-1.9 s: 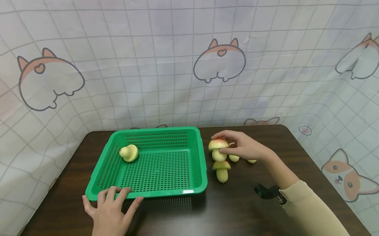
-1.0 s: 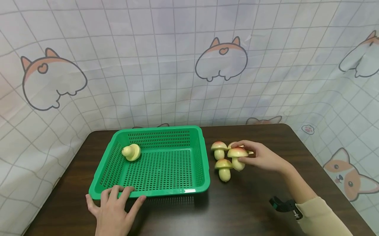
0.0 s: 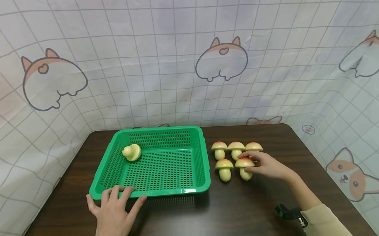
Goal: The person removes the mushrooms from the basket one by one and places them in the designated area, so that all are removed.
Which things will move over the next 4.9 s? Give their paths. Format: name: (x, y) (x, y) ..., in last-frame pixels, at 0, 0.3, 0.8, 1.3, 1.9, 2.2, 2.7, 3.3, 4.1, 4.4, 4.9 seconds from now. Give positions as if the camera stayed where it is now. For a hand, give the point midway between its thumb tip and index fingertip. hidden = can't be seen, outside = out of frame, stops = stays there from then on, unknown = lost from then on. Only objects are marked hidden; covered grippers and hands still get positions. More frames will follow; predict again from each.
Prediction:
right hand: (239, 161) (239, 162) (238, 162) (241, 161) (240, 150) (232, 144) (216, 135) (193, 132) (164, 135) (156, 138) (147, 145)

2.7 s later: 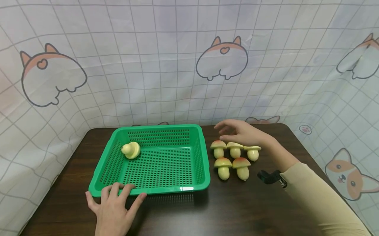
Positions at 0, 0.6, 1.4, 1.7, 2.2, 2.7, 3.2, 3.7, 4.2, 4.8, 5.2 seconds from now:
yellow-capped toy mushroom: (131, 150) (131, 150) (131, 150) (131, 150) (131, 150) (131, 150) (130, 153) (134, 155) (134, 157) (136, 160) (137, 161)
right hand: (216, 134) (193, 130) (164, 133) (156, 136) (146, 143) (137, 149) (133, 151) (132, 151) (133, 153) (136, 157) (136, 157)

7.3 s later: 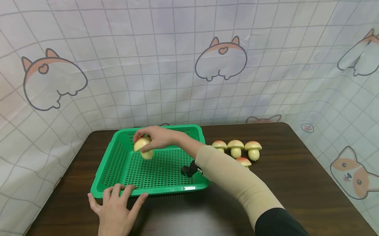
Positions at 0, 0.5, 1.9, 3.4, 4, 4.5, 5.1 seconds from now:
yellow-capped toy mushroom: (144, 147) (153, 145) (194, 146) (237, 152) (247, 157) (255, 161) (263, 161)
right hand: (140, 146) (148, 145) (188, 144) (231, 148) (241, 152) (249, 155) (256, 156)

